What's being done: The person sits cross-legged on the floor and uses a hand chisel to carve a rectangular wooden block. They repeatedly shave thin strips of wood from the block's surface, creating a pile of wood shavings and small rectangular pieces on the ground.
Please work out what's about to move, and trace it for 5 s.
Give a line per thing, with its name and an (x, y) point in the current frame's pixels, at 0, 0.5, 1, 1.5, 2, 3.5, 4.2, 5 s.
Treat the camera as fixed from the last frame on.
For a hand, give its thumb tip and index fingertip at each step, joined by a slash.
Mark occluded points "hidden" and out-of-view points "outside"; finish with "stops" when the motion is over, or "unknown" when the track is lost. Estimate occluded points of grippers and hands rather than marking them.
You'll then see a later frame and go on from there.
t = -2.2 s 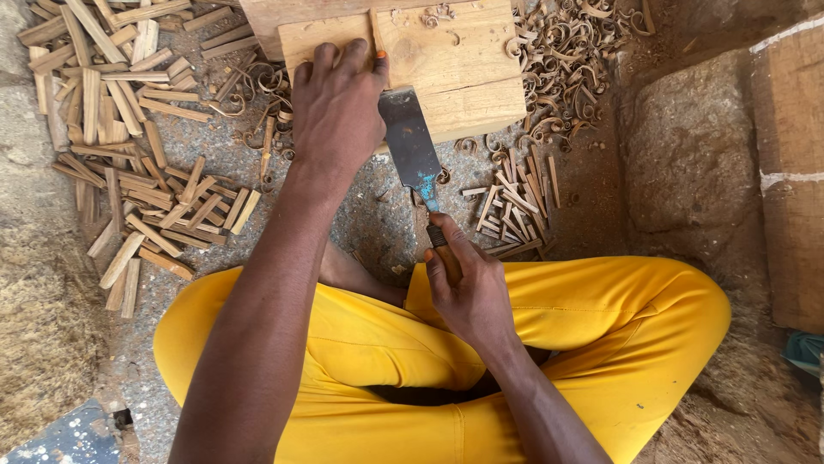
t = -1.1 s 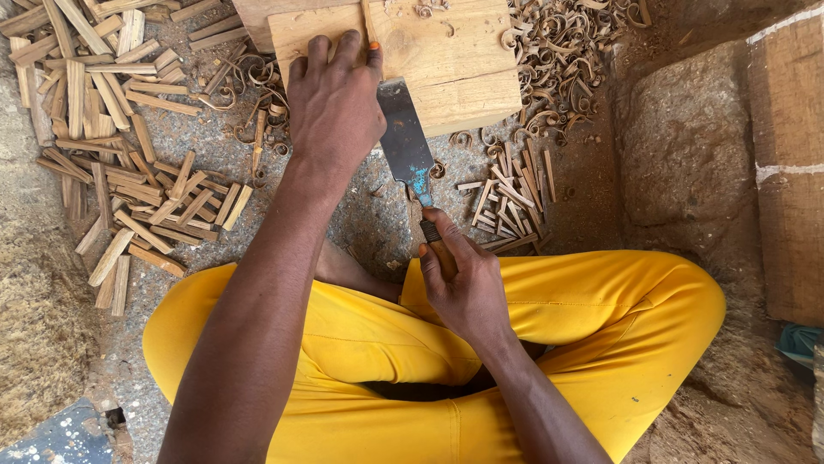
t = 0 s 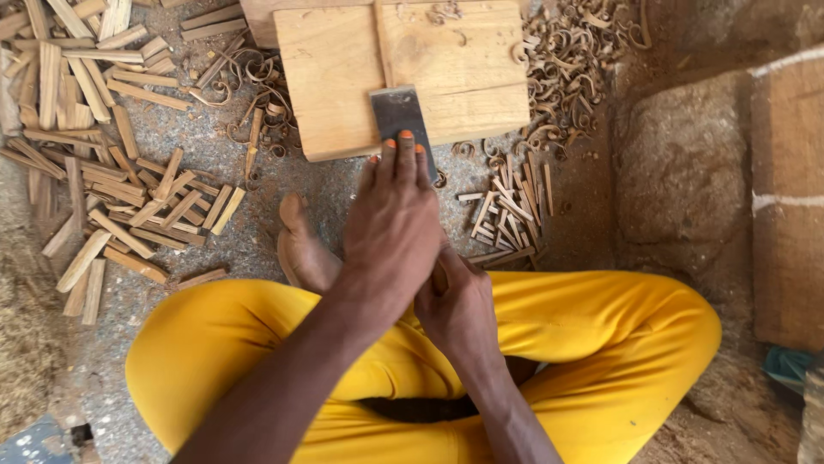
wide-blade hand chisel: (417, 178) (394, 101) (475, 159) (452, 173) (442, 180) (423, 178) (418, 109) (448, 174)
left hand: (415, 185)/(412, 133) (393, 119)/(403, 80) (377, 90)/(391, 67) (369, 96)/(376, 73) (360, 106)/(383, 79) (376, 111)/(388, 75) (377, 101)/(389, 58) (367, 93)/(380, 56)
right hand: (425, 262)/(428, 224) (400, 182)/(410, 142) (465, 233)/(477, 199) (444, 252)/(461, 201) (445, 256)/(455, 215) (429, 252)/(434, 216) (416, 183)/(423, 144) (454, 246)/(461, 209)

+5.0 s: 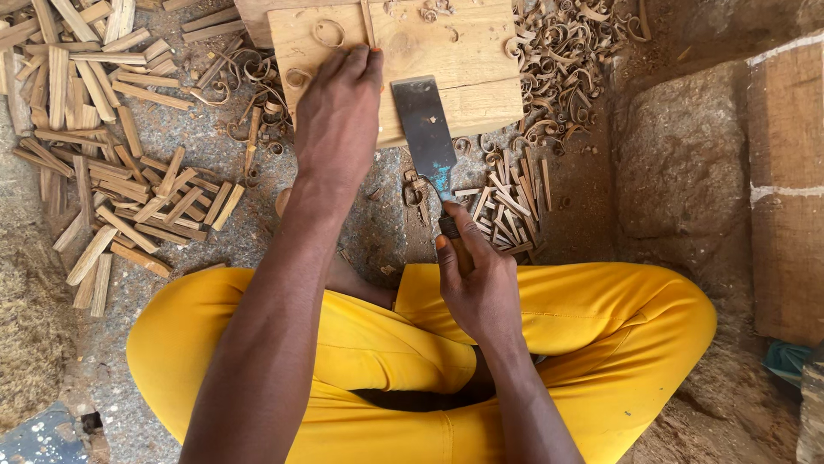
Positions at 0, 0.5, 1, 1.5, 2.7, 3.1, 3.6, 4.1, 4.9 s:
wide-blade hand chisel: (436, 168) (427, 169) (427, 166) (422, 165) (435, 166) (434, 180) (419, 178) (413, 175) (416, 171)
left hand: (358, 87)/(370, 49) (349, 95)/(378, 57) (357, 92)/(379, 57) (351, 87)/(376, 47) (356, 93)/(370, 61) (358, 86)/(364, 59) (356, 92)/(376, 67) (361, 96)/(374, 64) (367, 102)/(374, 61)
right hand: (442, 240)/(450, 203) (437, 245)/(444, 209) (435, 245)/(443, 208) (431, 241)/(435, 203) (437, 235)/(448, 200) (437, 258)/(446, 215) (427, 257)/(435, 219) (420, 251)/(426, 213) (430, 245)/(434, 211)

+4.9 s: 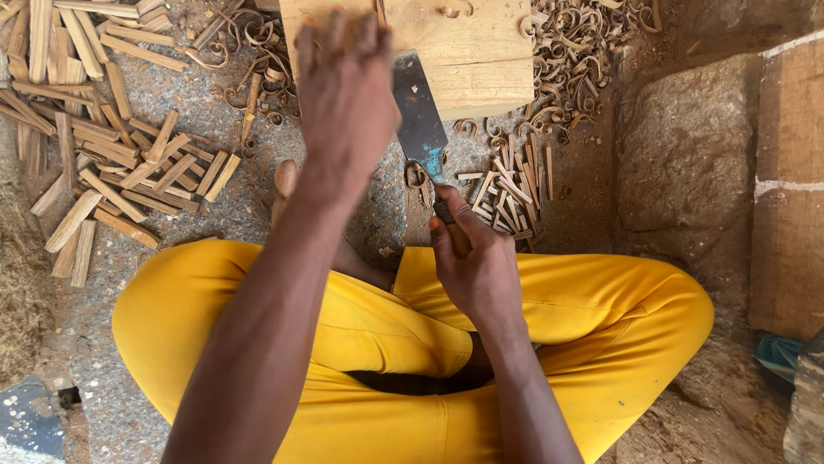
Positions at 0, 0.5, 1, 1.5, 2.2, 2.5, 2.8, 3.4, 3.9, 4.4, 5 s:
wide-blade hand chisel: (426, 148) (411, 106) (405, 74) (470, 146) (457, 153) (454, 154) (447, 151) (435, 146) (435, 142) (424, 119) (523, 132)
thin wooden stick: (381, 10) (381, 10) (381, 2) outside outside outside outside (387, 3) (387, 6) stops
left hand: (377, 75)/(386, 31) (413, 94)/(409, 55) (394, 77)/(401, 33) (382, 51)/(388, 30) (388, 57)/(391, 39) (389, 56)/(399, 37) (362, 58)/(398, 41) (373, 65)/(396, 36) (377, 49)/(395, 32) (380, 100)/(378, 91) (382, 68)/(405, 34)
right hand: (437, 225)/(442, 191) (419, 193)/(435, 156) (401, 144)/(405, 107) (469, 221)/(477, 192) (455, 231)/(465, 192) (454, 233)/(463, 197) (449, 229)/(459, 191) (442, 228)/(451, 192) (442, 222)/(450, 186) (428, 195)/(434, 157) (499, 221)/(515, 181)

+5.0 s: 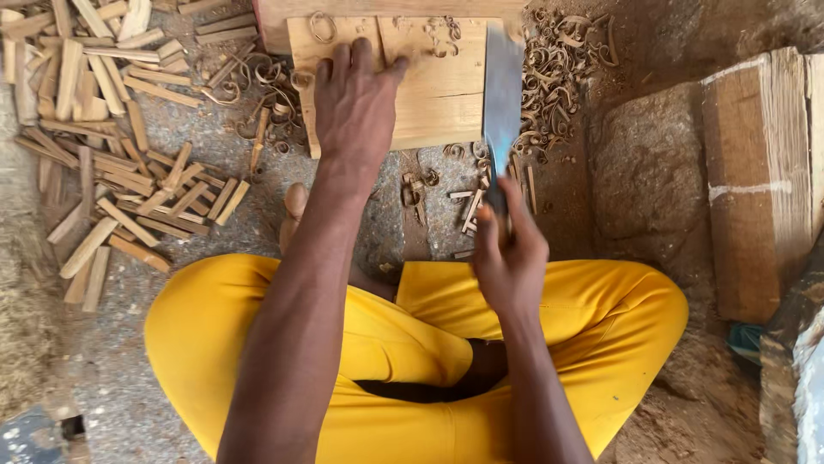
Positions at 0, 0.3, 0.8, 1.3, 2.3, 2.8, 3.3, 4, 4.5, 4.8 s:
wide-blade hand chisel: (500, 137) (470, 169) (457, 168) (467, 165) (451, 170) (450, 167) (450, 164) (451, 165) (434, 118) (401, 92)
thin wooden stick: (385, 41) (390, 31) (453, 74) (515, 138) hidden hidden hidden hidden hidden hidden
rough wooden stick: hidden hidden hidden hidden hidden hidden hidden (316, 17) outside (363, 21)
left hand: (375, 87)/(395, 59) (401, 16)/outside (457, 73)/(445, 19) (522, 110)/(520, 96) outside (123, 141)/(124, 139) (140, 123)/(123, 98) (314, 45)/(312, 10) (378, 31)/outside (365, 26)/outside
right hand: (483, 214)/(495, 180) (464, 238)/(474, 208) (454, 237)/(466, 201) (454, 235)/(470, 193) (449, 242)/(460, 206) (444, 235)/(456, 201) (443, 233)/(458, 196) (448, 236)/(460, 194) (440, 196)/(448, 152) (417, 166)/(417, 124)

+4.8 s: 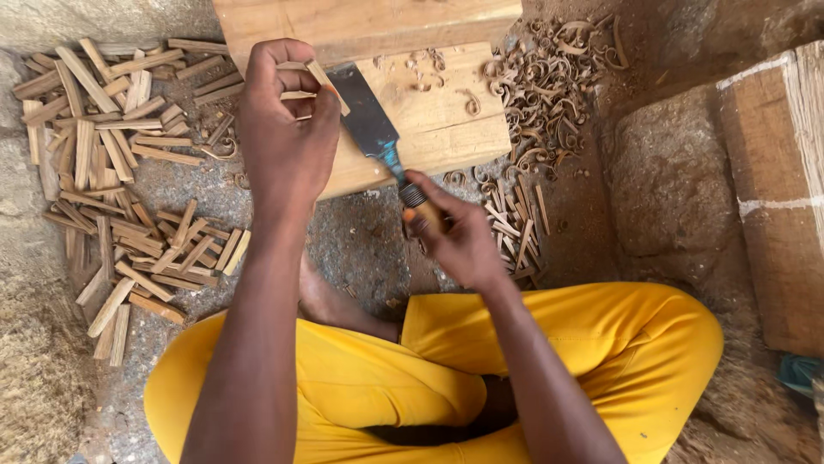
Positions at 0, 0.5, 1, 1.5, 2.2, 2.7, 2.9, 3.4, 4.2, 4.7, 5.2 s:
wide-blade hand chisel: (382, 146) (505, 162) (441, 192) (440, 197) (438, 193) (426, 197) (426, 197) (425, 195) (416, 189) (423, 183) (425, 180)
rough wooden stick: (328, 88) (368, 84) (367, 77) (373, 77) (373, 78) (373, 75) (374, 78) (376, 80) hidden hidden hidden
left hand: (332, 92)/(310, 57) (364, 100)/(363, 95) (367, 116)/(366, 93) (377, 114)/(372, 93) (377, 109)/(372, 90) (371, 115)/(372, 92) (375, 112)/(372, 90) (358, 117)/(373, 91) (364, 119)/(371, 93) (364, 121)/(371, 87) (364, 122)/(371, 85)
right hand: (406, 220)/(404, 174) (490, 235)/(502, 189) (450, 259)/(459, 216) (443, 272)/(453, 230) (441, 265)/(450, 227) (433, 269)/(442, 227) (432, 270)/(441, 229) (431, 265)/(440, 227) (427, 261)/(432, 222) (438, 245)/(442, 215) (444, 239)/(449, 209)

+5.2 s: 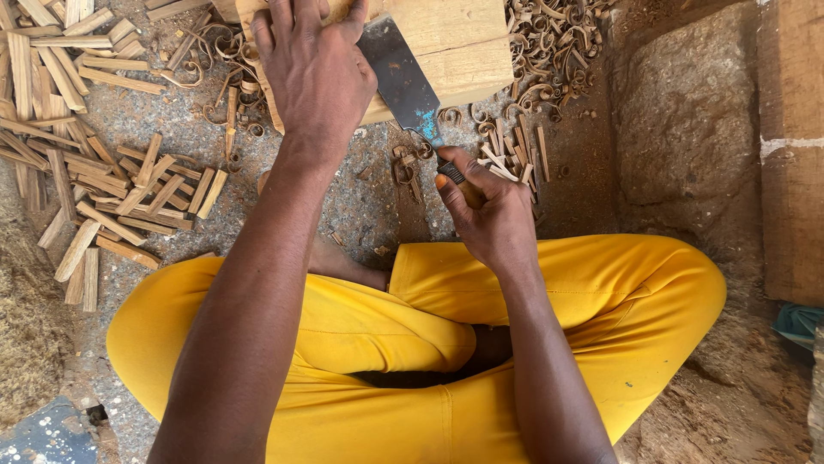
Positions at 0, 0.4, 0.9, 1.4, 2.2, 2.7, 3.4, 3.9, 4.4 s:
wide-blade hand chisel: (418, 115) (409, 118) (382, 79) (390, 88) (390, 79) (455, 115) (383, 91) (395, 79) (480, 108)
left hand: (349, 47)/outside (383, 108)/(392, 75) (398, 71)/(401, 26) (406, 90)/(403, 50) (408, 91)/(410, 71) (317, 32)/(330, 1) (331, 40)/(337, 0) (335, 34)/(341, 0) (341, 37)/(349, 3)
right hand: (439, 183)/(445, 149) (423, 192)/(432, 160) (395, 162)/(402, 129) (397, 154)/(403, 161) (394, 139)/(396, 124) (448, 196)/(470, 146) (391, 174)/(397, 125) (405, 156)/(407, 116) (482, 185)/(492, 150)

